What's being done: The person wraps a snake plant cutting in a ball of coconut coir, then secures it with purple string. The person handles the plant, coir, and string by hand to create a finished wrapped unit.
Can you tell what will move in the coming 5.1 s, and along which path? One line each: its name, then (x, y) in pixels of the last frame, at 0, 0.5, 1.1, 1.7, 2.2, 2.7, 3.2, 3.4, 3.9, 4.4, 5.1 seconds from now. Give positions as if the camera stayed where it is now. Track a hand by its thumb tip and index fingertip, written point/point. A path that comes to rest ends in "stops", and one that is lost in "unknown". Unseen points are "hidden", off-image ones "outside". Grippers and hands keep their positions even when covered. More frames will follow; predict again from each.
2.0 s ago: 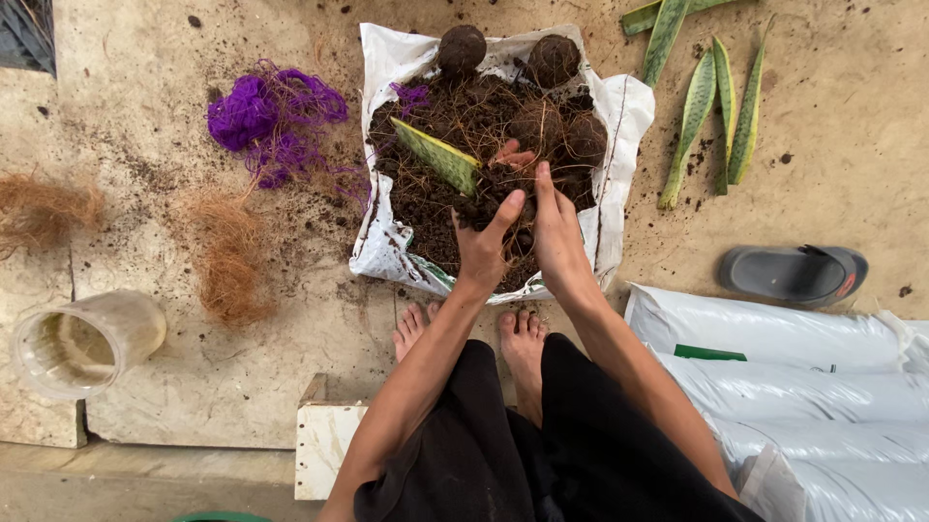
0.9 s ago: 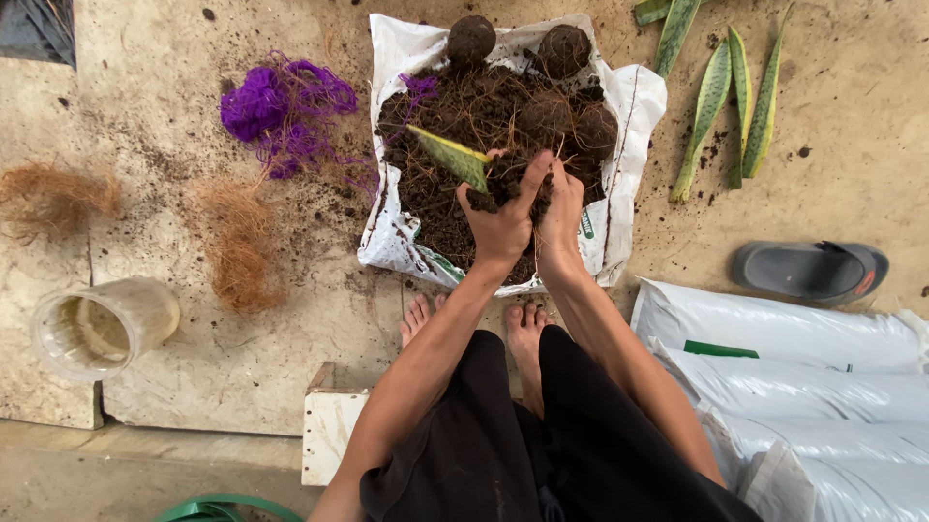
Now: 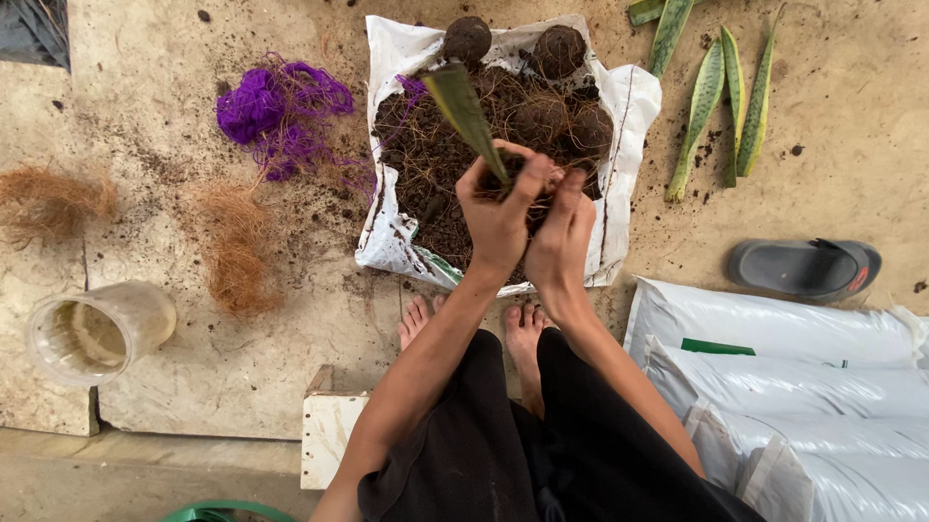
snake plant cutting with soil and coir ball: (508, 186) (503, 183) (486, 157) (525, 186) (532, 196) (523, 178) (518, 181) (514, 184) (511, 165) (529, 166) (557, 188)
left hand: (538, 162)/(541, 162) (516, 154)/(522, 167) (495, 137)/(494, 130) (550, 171)/(556, 177) (551, 178)/(562, 192) (531, 157)/(554, 174) (533, 159)/(553, 182) (530, 165)/(549, 188) (489, 170)/(529, 139) (531, 152)/(568, 170) (582, 182)/(598, 178)
right hand: (568, 181)/(517, 209) (572, 174)/(531, 202) (624, 180)/(569, 142) (644, 163)/(543, 146) (623, 154)/(558, 160) (584, 151)/(524, 165) (600, 157)/(559, 159) (589, 155)/(546, 176) (574, 155)/(533, 188) (594, 168)/(541, 165) (615, 176)/(567, 187)

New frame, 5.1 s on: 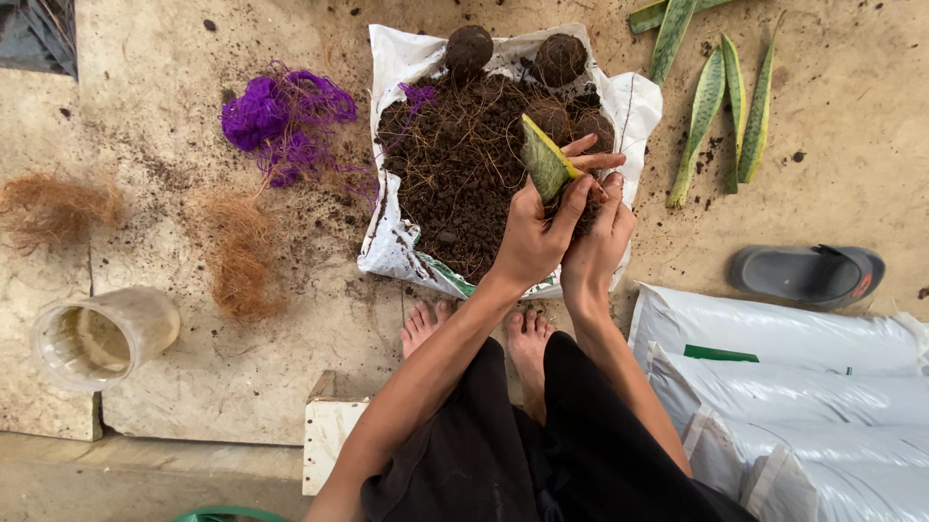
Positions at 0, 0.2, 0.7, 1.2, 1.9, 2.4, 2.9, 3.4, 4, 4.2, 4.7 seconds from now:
snake plant cutting with soil and coir ball: (563, 191) (553, 173) (563, 213) (568, 219) (574, 213) (525, 173) (528, 216) (546, 216) (541, 213) (539, 207) (506, 188)
left hand: (588, 186)/(604, 182) (550, 157)/(584, 159) (511, 205)/(584, 147) (563, 193)/(583, 182) (557, 189)/(578, 181) (483, 221)/(513, 151) (526, 222)/(541, 184) (521, 192)/(558, 162) (521, 192)/(561, 167) (520, 185)/(560, 168) (485, 165)/(525, 166)
right hand: (621, 180)/(573, 191) (616, 162)/(551, 178) (638, 149)/(556, 155) (614, 155)/(564, 157) (596, 145)/(571, 171) (599, 152)/(561, 150) (587, 151)/(529, 182) (567, 146)/(524, 171) (578, 142)/(537, 185) (581, 145)/(540, 182) (608, 214)/(563, 140)

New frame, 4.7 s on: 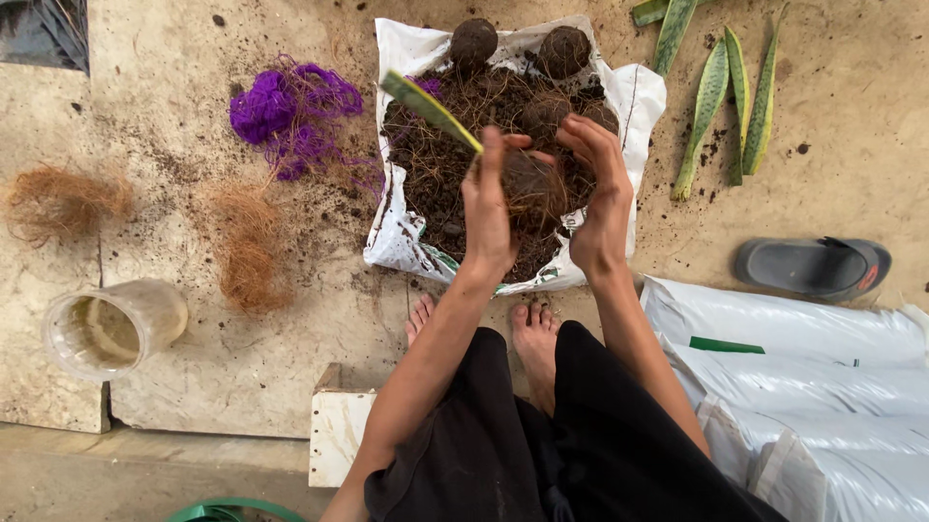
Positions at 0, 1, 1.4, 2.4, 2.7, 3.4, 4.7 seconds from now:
snake plant cutting with soil and coir ball: (511, 174) (554, 186) (560, 193) (570, 166) (554, 181) (543, 175) (538, 158)
left hand: (489, 151)/(529, 154) (530, 160)/(549, 112) (523, 162)/(559, 142) (525, 175)/(549, 140) (535, 188)/(573, 159) (533, 190)/(562, 150) (526, 167)/(529, 132)
right hand: (613, 194)/(568, 125) (602, 202)/(565, 152) (621, 228)/(562, 181) (611, 170)/(621, 157) (612, 168)/(623, 157) (793, 128)/(790, 128) (626, 181)/(636, 162)

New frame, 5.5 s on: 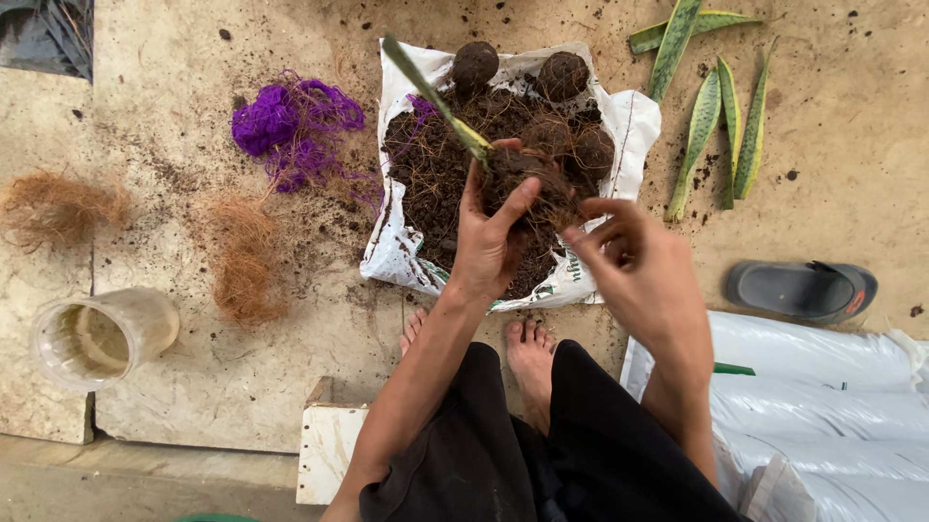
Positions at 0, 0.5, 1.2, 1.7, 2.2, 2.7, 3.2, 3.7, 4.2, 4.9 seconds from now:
snake plant cutting with soil and coir ball: (511, 174) (510, 176) (506, 171) (509, 175) (517, 181) (503, 185) (468, 185) (469, 191) (498, 204) (505, 204)
left hand: (532, 193)/(517, 152) (516, 187)/(519, 140) (492, 177)/(491, 133) (491, 178)/(494, 128) (526, 188)/(508, 123) (489, 180)/(502, 128) (459, 177)/(463, 125) (473, 179)/(476, 130) (494, 208)/(518, 150) (515, 192)/(514, 151)
right hand: (570, 235)/(582, 220) (609, 200)/(595, 225) (621, 193)/(623, 175) (626, 191)/(610, 216) (546, 207)/(566, 168) (681, 162)/(666, 165) (557, 221)/(575, 150) (597, 197)/(592, 167) (535, 230)/(543, 181) (570, 209)/(576, 185)

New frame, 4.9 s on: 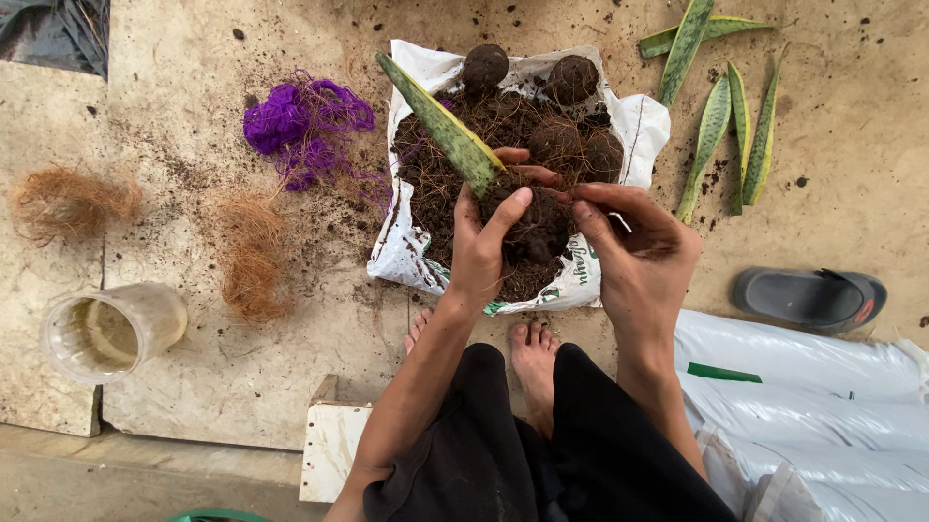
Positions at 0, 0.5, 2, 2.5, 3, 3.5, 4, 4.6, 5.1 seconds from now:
snake plant cutting with soil and coir ball: (514, 206) (510, 202) (546, 194) (531, 207) (546, 226) (559, 212) (547, 199) (579, 217) (562, 192)
left hand: (525, 194)/(525, 154) (517, 187)/(525, 154) (518, 184)/(565, 167) (538, 176)/(542, 179) (561, 242)/(580, 217) (593, 200)/(581, 190) (549, 176)/(574, 177) (601, 201)/(608, 206) (522, 158)/(573, 154)
right hand: (579, 213)/(587, 188) (661, 203)/(690, 184) (606, 199)/(571, 168) (605, 178)/(603, 144) (631, 199)/(556, 177) (609, 180)/(572, 188) (621, 194)/(568, 172) (641, 172)/(592, 190) (605, 260)/(593, 143)

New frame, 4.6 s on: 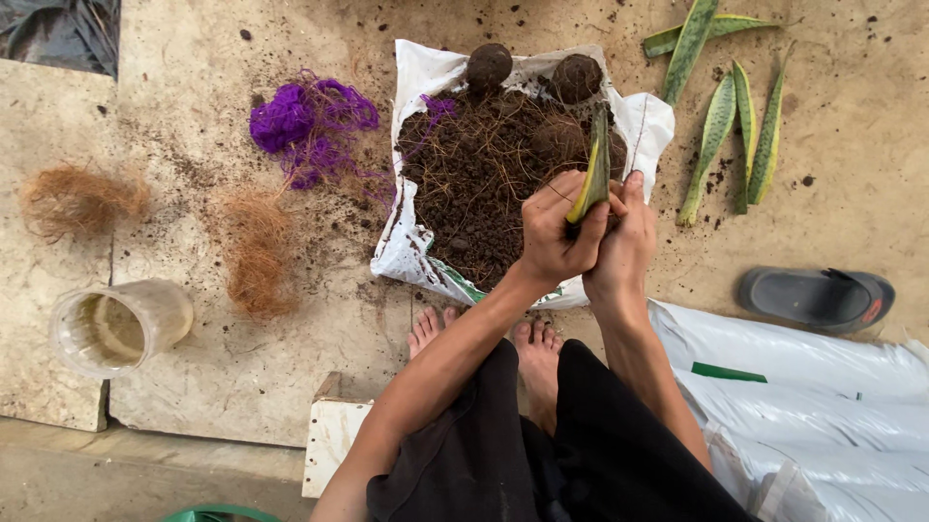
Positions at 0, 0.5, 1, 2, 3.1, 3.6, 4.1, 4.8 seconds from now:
snake plant cutting with soil and coir ball: (584, 215) (566, 189) (574, 212) (536, 181) (567, 237) (561, 236) (569, 218) (536, 186)
left hand: (606, 198)/(613, 202) (527, 155)/(577, 151) (555, 191)/(587, 194) (493, 162)/(555, 144) (517, 222)/(620, 165) (531, 209)/(621, 175) (543, 199)/(599, 143) (532, 181)/(570, 155)
right hand: (646, 169)/(597, 188) (611, 256)/(598, 139) (608, 255)/(585, 201) (594, 252)/(596, 161) (590, 293)/(571, 225) (585, 281)/(569, 222) (604, 256)/(572, 218) (608, 199)/(565, 168)

